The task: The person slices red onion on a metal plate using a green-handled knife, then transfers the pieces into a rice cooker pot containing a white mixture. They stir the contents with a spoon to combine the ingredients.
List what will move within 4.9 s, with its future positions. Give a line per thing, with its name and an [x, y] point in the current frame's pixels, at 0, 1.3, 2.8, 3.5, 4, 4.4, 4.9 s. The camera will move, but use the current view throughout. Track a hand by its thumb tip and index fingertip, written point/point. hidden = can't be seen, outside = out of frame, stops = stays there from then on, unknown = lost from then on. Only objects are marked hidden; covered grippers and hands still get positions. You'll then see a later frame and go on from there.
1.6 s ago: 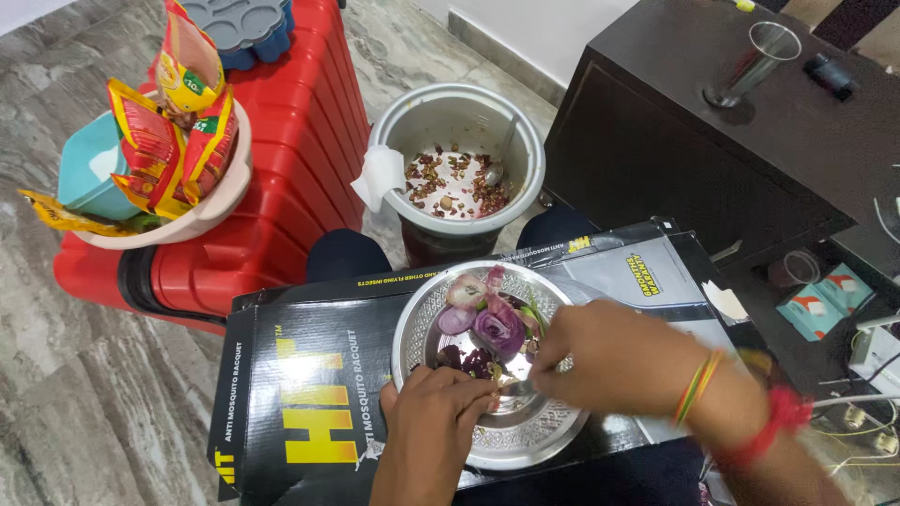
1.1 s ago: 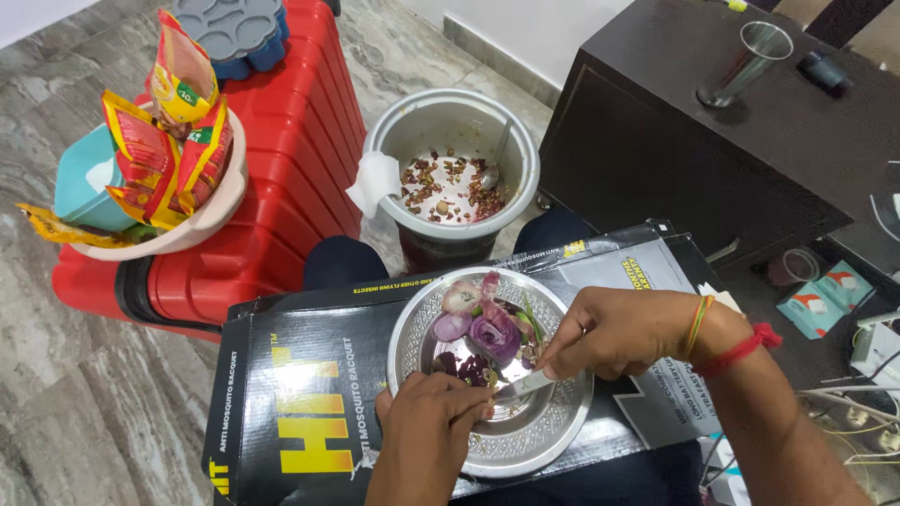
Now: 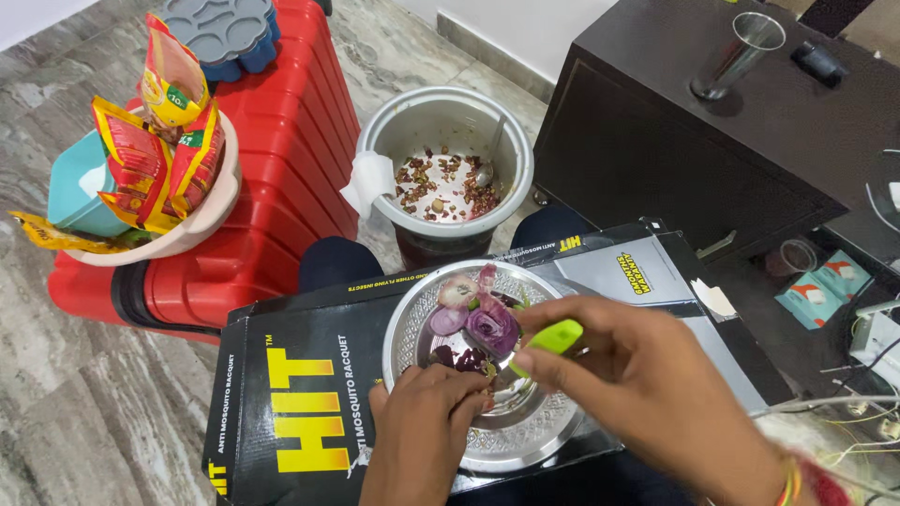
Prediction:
green-handled knife: [532, 354] [573, 413] [528, 357] [527, 385] [560, 355] [564, 367] [569, 357]
right hand: [532, 368]/[522, 330] [556, 417]/[555, 396] [512, 375]/[523, 359] [519, 415]/[514, 383] [546, 375]/[550, 362] [548, 379]/[549, 357] [560, 370]/[562, 359]

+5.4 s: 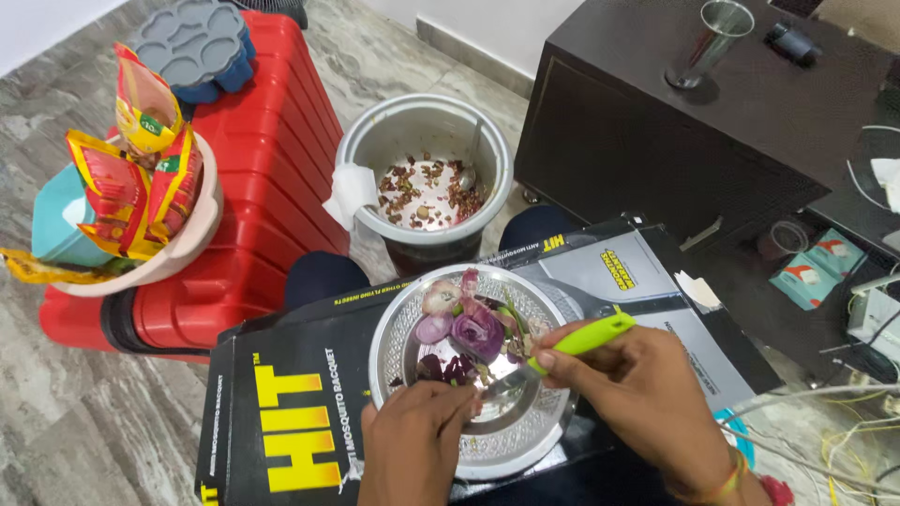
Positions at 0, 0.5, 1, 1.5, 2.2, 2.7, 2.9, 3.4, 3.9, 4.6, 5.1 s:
green-handled knife: [555, 356] [590, 349] [593, 345] [559, 366] [581, 379] [560, 405] [562, 394] [559, 383] [530, 262] [465, 298] [464, 291]
chopped onion and vegetable pieces: [453, 371] [458, 371] [456, 381] [456, 381] [456, 381] [450, 386] [446, 385] [444, 385] [446, 389] [440, 391] [437, 390]
left hand: [470, 406]/[473, 386] [475, 409]/[471, 373] [449, 413]/[455, 380] [407, 373]/[402, 344] [388, 311]/[382, 296] [385, 301]/[385, 302] [382, 302]/[381, 305] [370, 303]/[376, 306] [372, 303]/[381, 305] [387, 294]/[409, 304] [391, 295]/[419, 310]
right hand: [553, 362]/[544, 343] [586, 338]/[584, 321] [594, 340]/[592, 330] [545, 386]/[539, 359] [570, 391]/[574, 373] [539, 405]/[544, 384] [552, 403]/[558, 385] [549, 382]/[565, 361] [566, 253]/[571, 241] [501, 293]/[500, 287] [505, 316]/[491, 284]

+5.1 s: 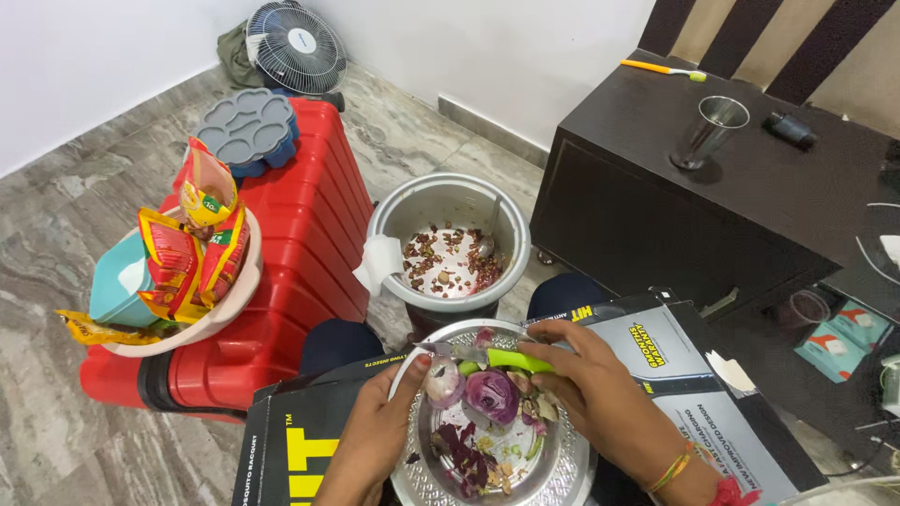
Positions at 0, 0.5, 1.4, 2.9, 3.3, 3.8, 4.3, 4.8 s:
green-handled knife: [492, 357] [489, 359] [460, 246] [362, 180] [367, 182] [364, 182] [377, 180] [388, 181]
round metal plate: [491, 426] [489, 427] [474, 320] [386, 220] [390, 224] [389, 220] [399, 221] [407, 223]
metal spoon: [491, 231] [491, 231] hidden [500, 225] [502, 231] [491, 230] [498, 186] [455, 217]
chopped onion and vegetable pieces: [470, 460] [468, 461] [466, 345] [397, 237] [401, 241] [399, 237] [406, 238] [409, 238]
left hand: [423, 358]/[447, 372] [421, 359]/[441, 368] [385, 269]/[414, 275] [322, 212]/[342, 211] [326, 213]/[343, 214] [323, 210]/[341, 206] [332, 210]/[353, 207] [343, 203]/[362, 204]
right hand: [533, 383]/[518, 350] [530, 375]/[513, 340] [566, 251]/[533, 251] [507, 206]/[517, 190] [503, 217]/[507, 197] [483, 229]/[484, 212] [527, 178]/[535, 180] [480, 203]/[489, 199]

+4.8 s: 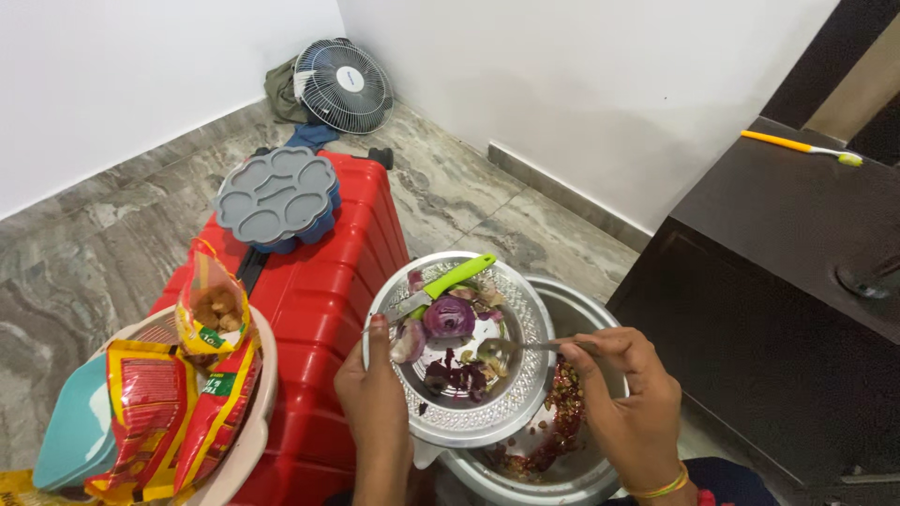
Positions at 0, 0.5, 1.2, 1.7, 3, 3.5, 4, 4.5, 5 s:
green-handled knife: [437, 288] [440, 289] [443, 290] [441, 291] [437, 292] [436, 287] [450, 285] [463, 290] [465, 292]
metal spoon: [523, 346] [497, 345] [487, 358] [503, 364] [473, 390] [511, 345] [548, 324] [533, 344] [527, 364]
chopped onion and vegetable pieces: [461, 377] [465, 379] [466, 382] [465, 387] [454, 390] [476, 381] [475, 387] [472, 397] [477, 401]
left hand: [376, 320]/[400, 313] [379, 320]/[404, 318] [384, 320]/[406, 323] [381, 323]/[406, 324] [377, 324]/[405, 326] [377, 319]/[400, 319] [385, 306]/[412, 315] [394, 307]/[417, 316] [398, 305]/[420, 314]
right hand: [571, 350]/[582, 343] [549, 365]/[551, 352] [536, 375]/[535, 358] [550, 368]/[554, 347] [512, 413]/[504, 396] [559, 354]/[564, 341] [602, 332]/[614, 328] [581, 340]/[586, 329] [573, 347]/[577, 334]

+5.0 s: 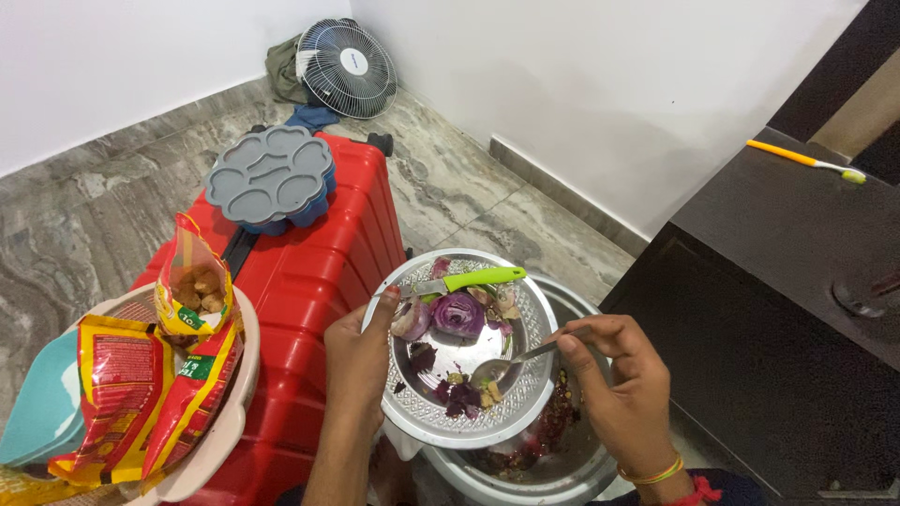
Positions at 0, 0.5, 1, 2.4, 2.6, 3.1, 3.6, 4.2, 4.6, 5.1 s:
green-handled knife: [458, 282] [416, 263] [414, 263] [432, 267] stops
round metal plate: [460, 349] [426, 321] [426, 320] [441, 326] stops
metal spoon: [517, 360] [510, 335] [501, 340] [511, 335] [493, 346] [515, 355] [516, 354] [478, 367] [507, 356] [510, 332]
chopped onion and vegetable pieces: [464, 395] [449, 363] [446, 364] [453, 373] stops
left hand: [389, 292]/[411, 303] [350, 291]/[374, 293] [353, 291]/[374, 292] [367, 293]/[387, 294] stops
right hand: [565, 345]/[571, 332] [567, 339]/[573, 333] [556, 340]/[560, 332] [568, 333]/[571, 322] [550, 342]/[551, 330] [570, 335]/[570, 323] [572, 335]/[573, 321] [528, 355]/[525, 338] [564, 334]/[560, 320] [575, 331]/[574, 320]

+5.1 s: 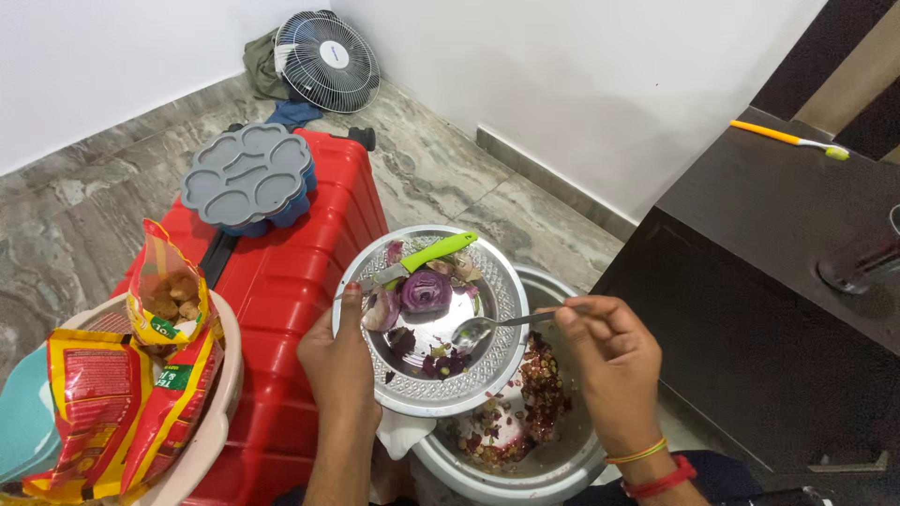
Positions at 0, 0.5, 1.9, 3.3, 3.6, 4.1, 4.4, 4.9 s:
metal spoon: [501, 323] [491, 335] [474, 357] [528, 343] [499, 342] [525, 337] [504, 334] [533, 349]
chopped onion and vegetable pieces: [444, 364] [451, 377] [460, 400] [489, 387] [488, 386] [508, 424] stops
right hand: [566, 319]/[565, 308] [544, 326]/[544, 316] [527, 341]/[528, 328] [577, 320]/[577, 304] [550, 330]/[550, 316] [572, 320]/[574, 306] [560, 321]/[561, 306] [586, 322]/[581, 307]

